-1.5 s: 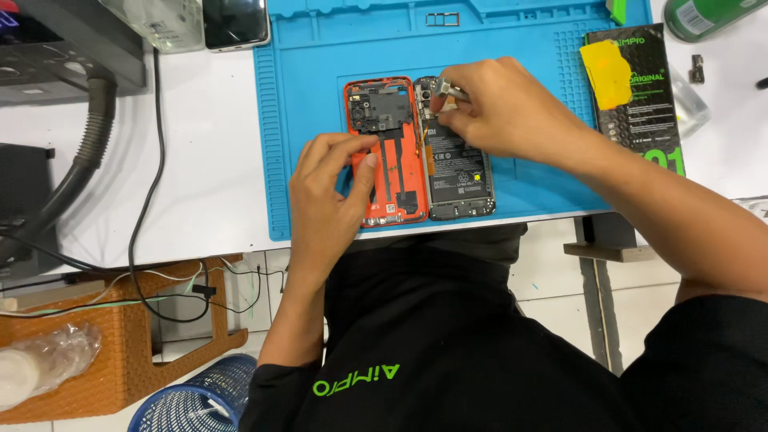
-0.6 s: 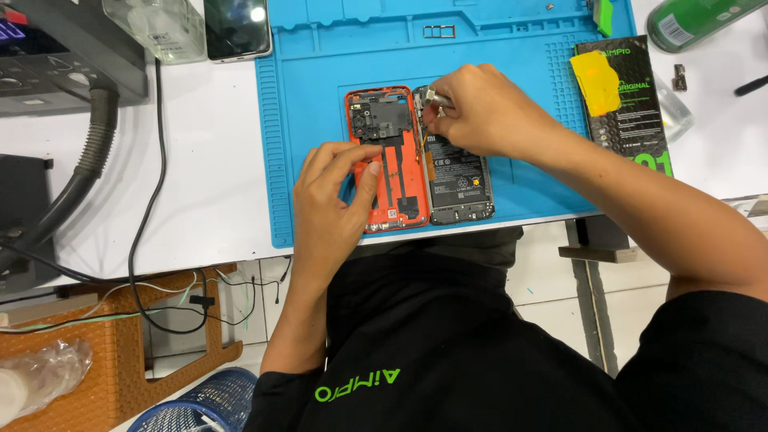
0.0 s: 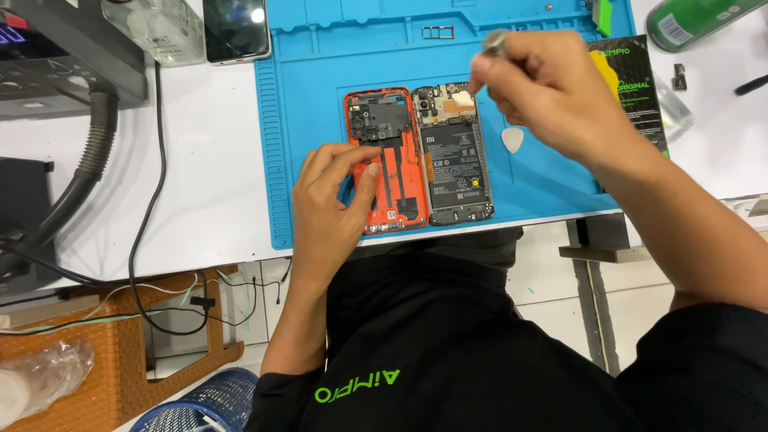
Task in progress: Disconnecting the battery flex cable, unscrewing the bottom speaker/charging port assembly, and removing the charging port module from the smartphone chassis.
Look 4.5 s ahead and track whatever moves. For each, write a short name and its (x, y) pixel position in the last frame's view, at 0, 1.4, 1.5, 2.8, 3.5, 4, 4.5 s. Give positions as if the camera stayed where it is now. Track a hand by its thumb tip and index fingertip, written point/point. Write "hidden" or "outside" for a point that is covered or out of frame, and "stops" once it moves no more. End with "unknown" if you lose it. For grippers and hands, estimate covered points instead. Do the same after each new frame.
gray precision screwdriver: (492, 50) (556, 175) (554, 174) (508, 188) stops
left hand: (373, 165)/(378, 151) (462, 211)/(450, 168) stops
right hand: (477, 61)/(477, 94) (534, 177)/(541, 161) (534, 176)/(542, 160) (518, 190)/(549, 194) (533, 177)/(538, 199) (539, 177)/(544, 197) (521, 189)/(545, 193)

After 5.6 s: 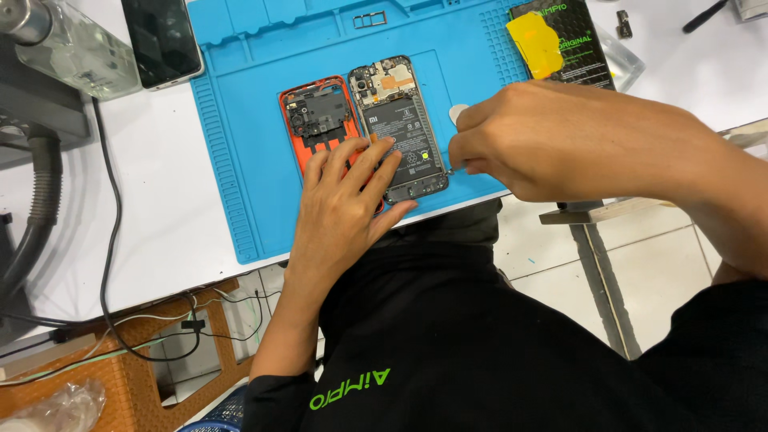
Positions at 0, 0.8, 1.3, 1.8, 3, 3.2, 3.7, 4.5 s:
gray precision screwdriver: (456, 169) (452, 169) (453, 170) (454, 168) (472, 158) (474, 158) (471, 156) (434, 165)
left hand: (415, 200)/(395, 156) (415, 200)/(397, 156) (415, 201)/(394, 156) (416, 200)/(396, 156) (414, 200)/(395, 155) (414, 199)/(395, 156) (416, 201)/(391, 157) (363, 171)/(358, 180)
right hand: (486, 152)/(493, 176) (467, 168)/(504, 149) (467, 168)/(503, 157) (487, 159)/(489, 178) (473, 180)/(482, 153) (488, 171)/(474, 163) (488, 157)/(471, 153) (451, 163)/(451, 160)

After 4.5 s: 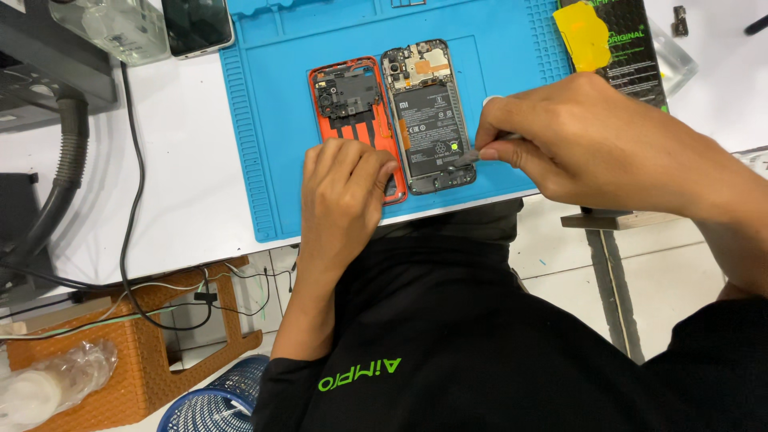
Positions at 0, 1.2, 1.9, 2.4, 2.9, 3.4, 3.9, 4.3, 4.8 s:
gray precision screwdriver: (468, 157) (450, 171) (464, 154) (458, 162) (467, 154) (461, 165) (468, 155) (461, 163) (476, 151)
left hand: (392, 158)/(387, 167) (362, 155)/(371, 151) stops
right hand: (487, 156)/(486, 154) (468, 171)/(498, 164) (463, 176)/(465, 155) (479, 156)/(484, 162) (471, 173)/(463, 149) (504, 146)/(477, 156) (466, 181)/(460, 147) (479, 157)/(483, 162) (473, 175)/(474, 148)

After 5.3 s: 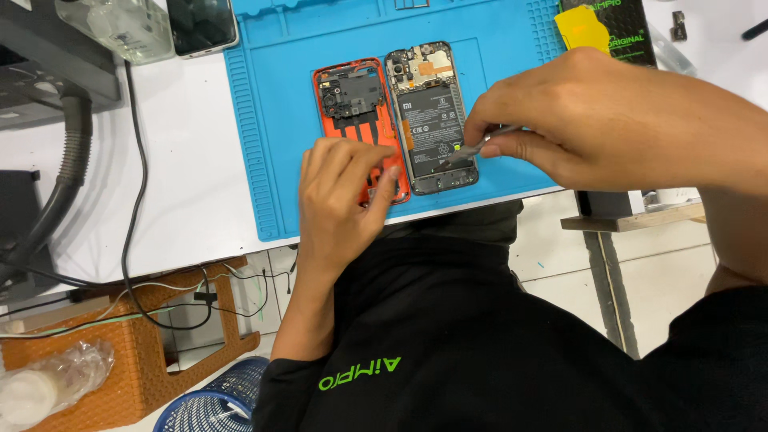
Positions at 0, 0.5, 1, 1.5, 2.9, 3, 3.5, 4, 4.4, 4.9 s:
gray precision screwdriver: (478, 146) (459, 145) (484, 161) (435, 167) (414, 177) (422, 174) (418, 164) (426, 168) (426, 167) (419, 167)
left hand: (394, 164)/(393, 158) (408, 176)/(403, 175) (385, 161)/(390, 167) (376, 157)/(381, 157) (355, 150)/(363, 151) stops
right hand: (494, 149)/(477, 140) (472, 147)/(457, 143) (504, 157)/(495, 156) (459, 163)/(465, 160) (431, 166)/(471, 172) (441, 167)/(453, 181) (426, 166)/(459, 168) (452, 161)/(443, 173) (450, 169)/(426, 165) (430, 165)/(457, 161)

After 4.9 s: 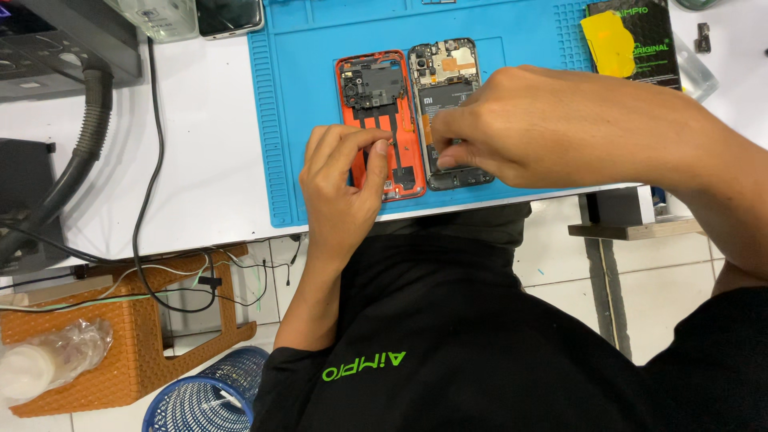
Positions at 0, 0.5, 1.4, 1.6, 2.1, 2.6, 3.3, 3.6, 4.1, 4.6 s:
gray precision screwdriver: (440, 160) (449, 158) (452, 160) (458, 154) (492, 146) (519, 160) (513, 163) (506, 172) (510, 170) (521, 163)
left hand: (380, 140)/(387, 140) (357, 138)/(372, 127) (387, 147)/(393, 141) (415, 165)/(417, 156) (409, 157)/(413, 156) (399, 147)/(404, 143) stops
right hand: (452, 158)/(480, 156) (470, 162)/(439, 152) (472, 155)/(465, 164) (476, 152)/(464, 147) (512, 142)/(509, 134) (539, 160)/(539, 154) (531, 153)/(540, 152) (521, 176)/(549, 171) (571, 149)/(535, 174) (575, 155)/(516, 156)

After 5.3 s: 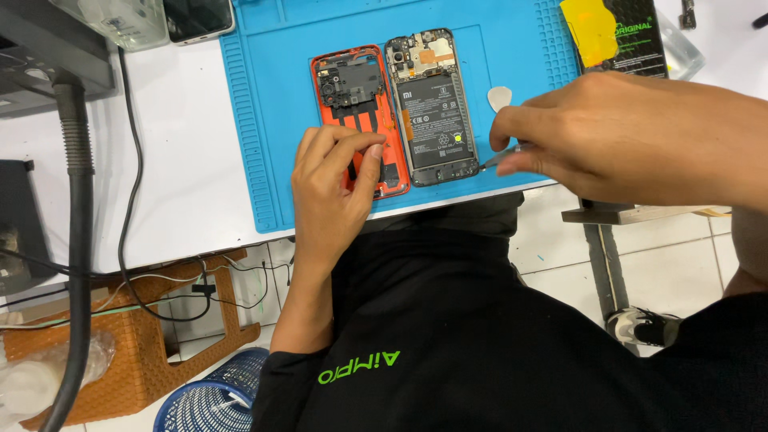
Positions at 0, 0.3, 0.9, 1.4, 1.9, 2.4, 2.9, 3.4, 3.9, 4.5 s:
gray precision screwdriver: (502, 156) (502, 156) (505, 150) (457, 132) (479, 159) (477, 160) (470, 165) (481, 159) (479, 163) (485, 157)
left hand: (376, 145)/(383, 142) (377, 145)/(383, 143) (381, 148)/(385, 142) (399, 162)/(398, 161) (372, 145)/(383, 141) stops
right hand: (510, 175)/(515, 154) (521, 162)/(518, 156) (532, 152)/(514, 147) (464, 137)/(456, 130) (503, 158)/(494, 154) (494, 160)/(506, 151) (483, 171)/(519, 161) (482, 178)/(501, 159) (533, 150)/(484, 164) (505, 178)/(490, 145)

